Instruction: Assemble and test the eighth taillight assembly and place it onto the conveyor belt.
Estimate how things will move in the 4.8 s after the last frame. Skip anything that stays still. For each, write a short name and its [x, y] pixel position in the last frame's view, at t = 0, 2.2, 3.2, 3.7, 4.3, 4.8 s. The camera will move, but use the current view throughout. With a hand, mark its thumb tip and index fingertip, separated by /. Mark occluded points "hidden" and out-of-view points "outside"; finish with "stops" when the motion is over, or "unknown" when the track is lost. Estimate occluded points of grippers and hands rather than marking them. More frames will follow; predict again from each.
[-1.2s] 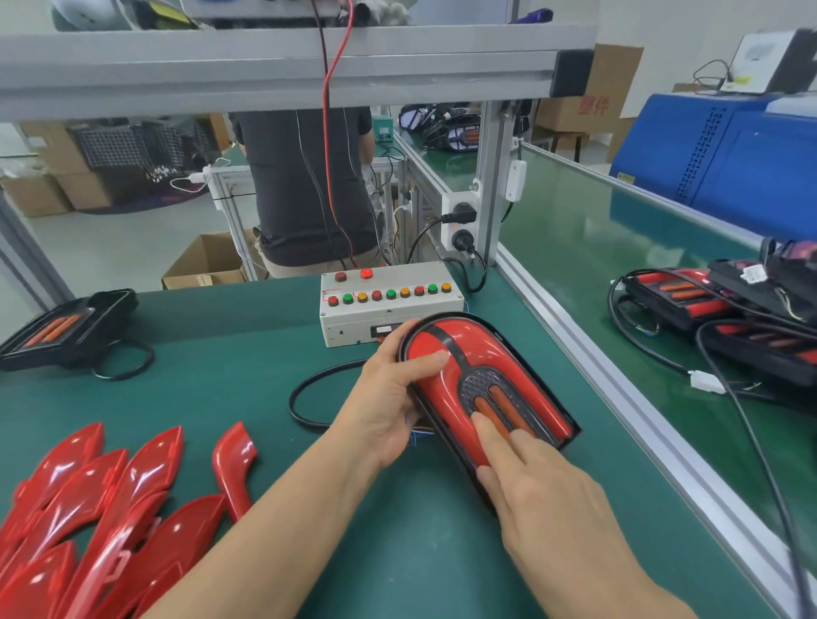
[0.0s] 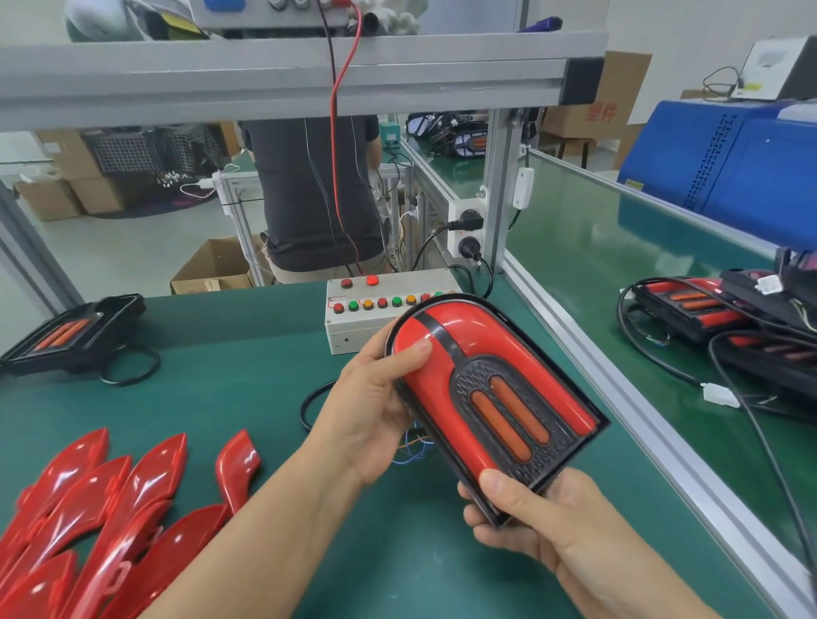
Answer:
red and black taillight assembly with cable: [492, 402] hidden hidden [529, 375] [539, 386] [554, 388]
colored test wires with white connector: [411, 447] [411, 447] [411, 432] [411, 422] [377, 375] [399, 417]

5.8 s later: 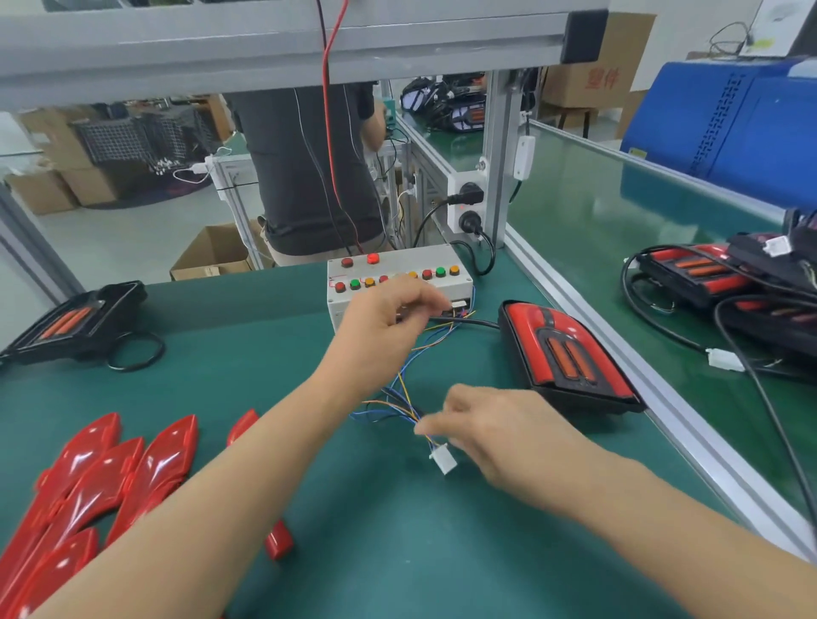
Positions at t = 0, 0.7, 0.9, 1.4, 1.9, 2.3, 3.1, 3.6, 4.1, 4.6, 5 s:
red and black taillight assembly with cable: [564, 357] [564, 357] [564, 357] [564, 357] [564, 357] [564, 357] [564, 354] [550, 347] [514, 371] [520, 355] [525, 355]
colored test wires with white connector: [402, 406] [402, 406] [406, 394] [367, 357] [395, 366] [391, 352] [405, 345] [404, 372] [420, 400] stops
left hand: [423, 310]/[450, 308] [463, 358]/[473, 333] [432, 442]/[455, 426] [372, 328]/[388, 323] [409, 354]/[433, 341] [413, 357]/[422, 363] [458, 388]/[464, 376] [473, 434]/[494, 422] [390, 309]/[397, 307] [354, 319]/[383, 287] [320, 316]/[338, 273]
right hand: [457, 417]/[406, 405] [484, 373]/[499, 366] [489, 317]/[501, 316] [489, 301]/[493, 300] [442, 345]/[430, 338] [433, 356]/[420, 350] [598, 345]/[631, 363] [551, 340]/[541, 347] [528, 353]/[507, 371] [568, 343]/[516, 350] [587, 343]/[522, 350]

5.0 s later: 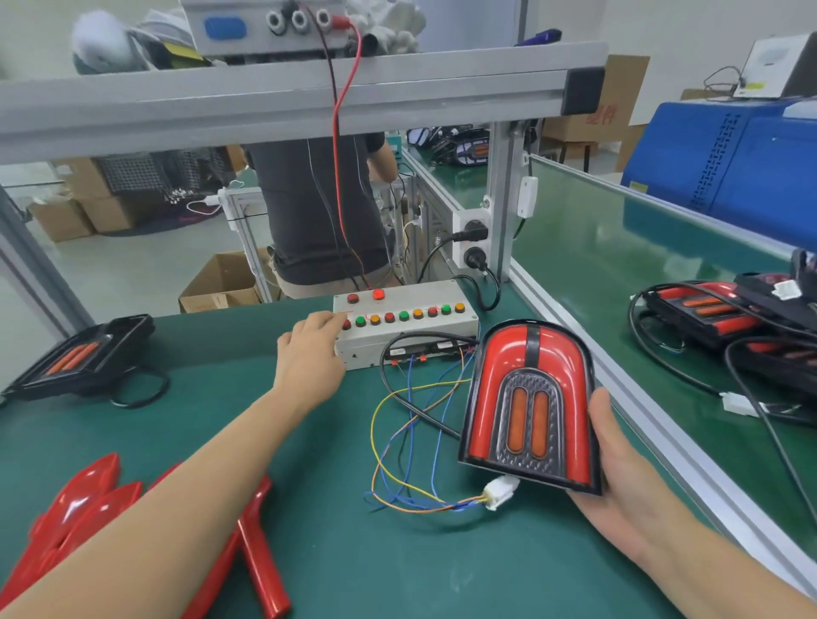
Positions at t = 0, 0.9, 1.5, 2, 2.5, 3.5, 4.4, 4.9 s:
left hand: [323, 354]/[341, 310] [326, 342]/[345, 315] [464, 319]/[445, 295] [480, 336]/[433, 301] [470, 347]/[441, 302] [471, 348]/[441, 303] [468, 327]/[442, 306] [466, 332]/[442, 309]

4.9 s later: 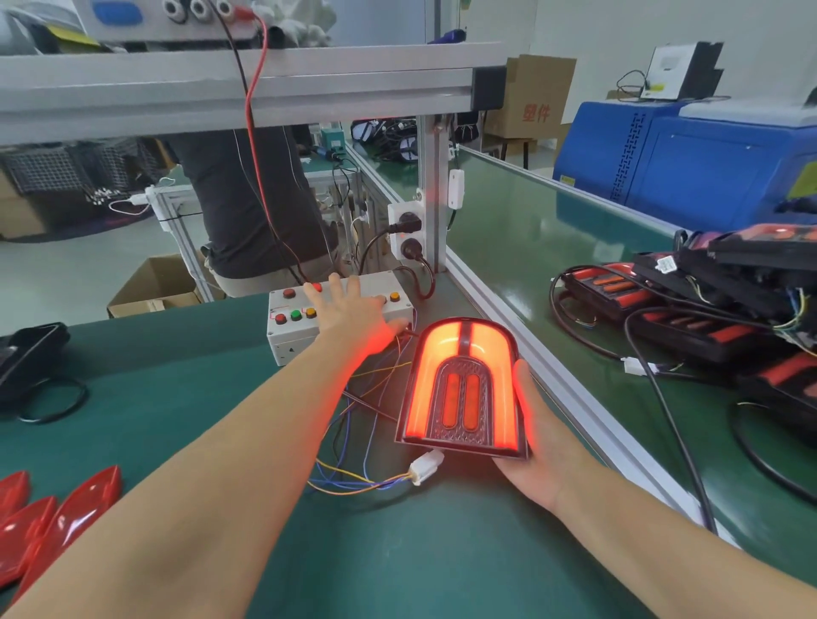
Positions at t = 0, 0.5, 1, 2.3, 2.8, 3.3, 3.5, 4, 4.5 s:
red and black taillight assembly with cable: [462, 388] [477, 396] [463, 360] [463, 360] [481, 398] [475, 392] [499, 379] [533, 337] [522, 353]
colored test wires with white connector: [355, 453] [361, 405] [325, 409] [303, 409] [302, 415] [305, 414] [298, 408] [327, 421] [322, 424]
left hand: [403, 320]/[381, 299] [429, 473]/[395, 464] [394, 441]/[396, 447] [352, 430]/[352, 442] [267, 317]/[280, 311] [286, 335]/[305, 322] [242, 354]/[249, 329] [299, 346]/[310, 340] [274, 325]/[288, 342]
right hand: [514, 360]/[470, 371] [503, 365]/[483, 381] [411, 470]/[414, 416] [485, 348]/[497, 382] [487, 400]/[497, 418] [484, 392]/[482, 399] [511, 378]/[504, 384] [553, 337]/[536, 346] [539, 344]/[518, 362]

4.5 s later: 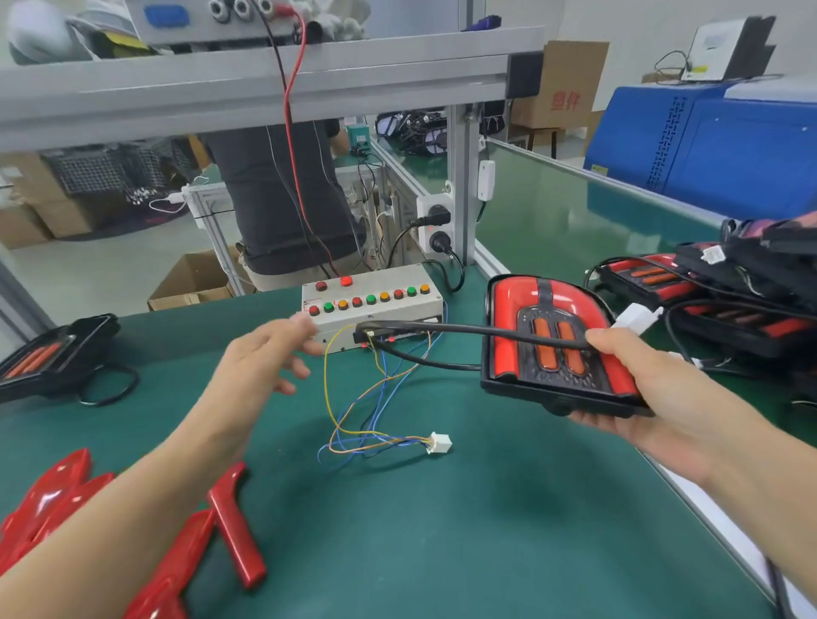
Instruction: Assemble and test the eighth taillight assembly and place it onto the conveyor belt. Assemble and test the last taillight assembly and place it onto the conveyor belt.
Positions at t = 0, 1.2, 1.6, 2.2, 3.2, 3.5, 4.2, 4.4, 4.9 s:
red and black taillight assembly with cable: [559, 345] [693, 250] hidden hidden hidden outside hidden hidden hidden
black taillight housing with orange strips and cable: [49, 359] [49, 359] [49, 359] [49, 359] [49, 359] [49, 359] [49, 359] [49, 359] [31, 360]
colored test wires with white connector: [368, 408] [355, 431] [377, 412] stops
left hand: [312, 316]/[324, 333] [308, 403]/[316, 404] unknown
right hand: [577, 336]/[554, 355] [730, 255]/[718, 257] unknown

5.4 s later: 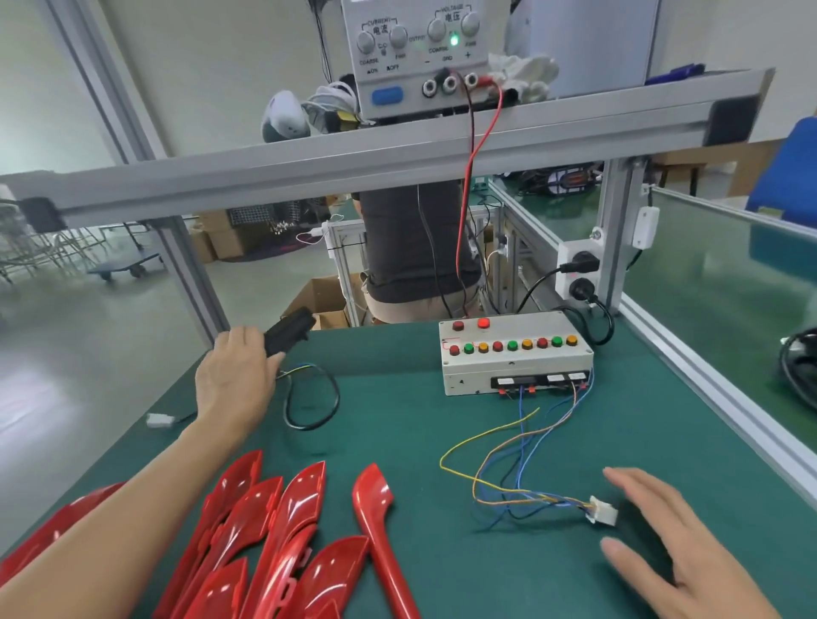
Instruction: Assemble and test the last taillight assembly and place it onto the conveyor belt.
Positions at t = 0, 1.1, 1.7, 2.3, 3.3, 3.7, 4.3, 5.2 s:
black taillight housing with orange strips and cable: [262, 345] [633, 430] [619, 484] [638, 487] [612, 487] [632, 478] [639, 487] [661, 489]
curved red lens cover: [378, 534] [378, 534] [384, 556] [530, 477] [679, 443] [625, 493] [613, 492] [625, 488]
left hand: [272, 355]/[249, 351] [448, 593]/[450, 600] [401, 491]/[366, 439] [511, 396]/[492, 415] [537, 412]/[565, 388] [547, 392]/[565, 395] [577, 437]/[560, 386] [561, 398]/[563, 379]
right hand: [589, 545]/[580, 477] [686, 398]/[622, 410] [626, 436]/[612, 479] [489, 559]/[494, 463] [683, 497]/[648, 478] [651, 543]/[622, 509] [600, 571]/[591, 509] [659, 616]/[610, 566]

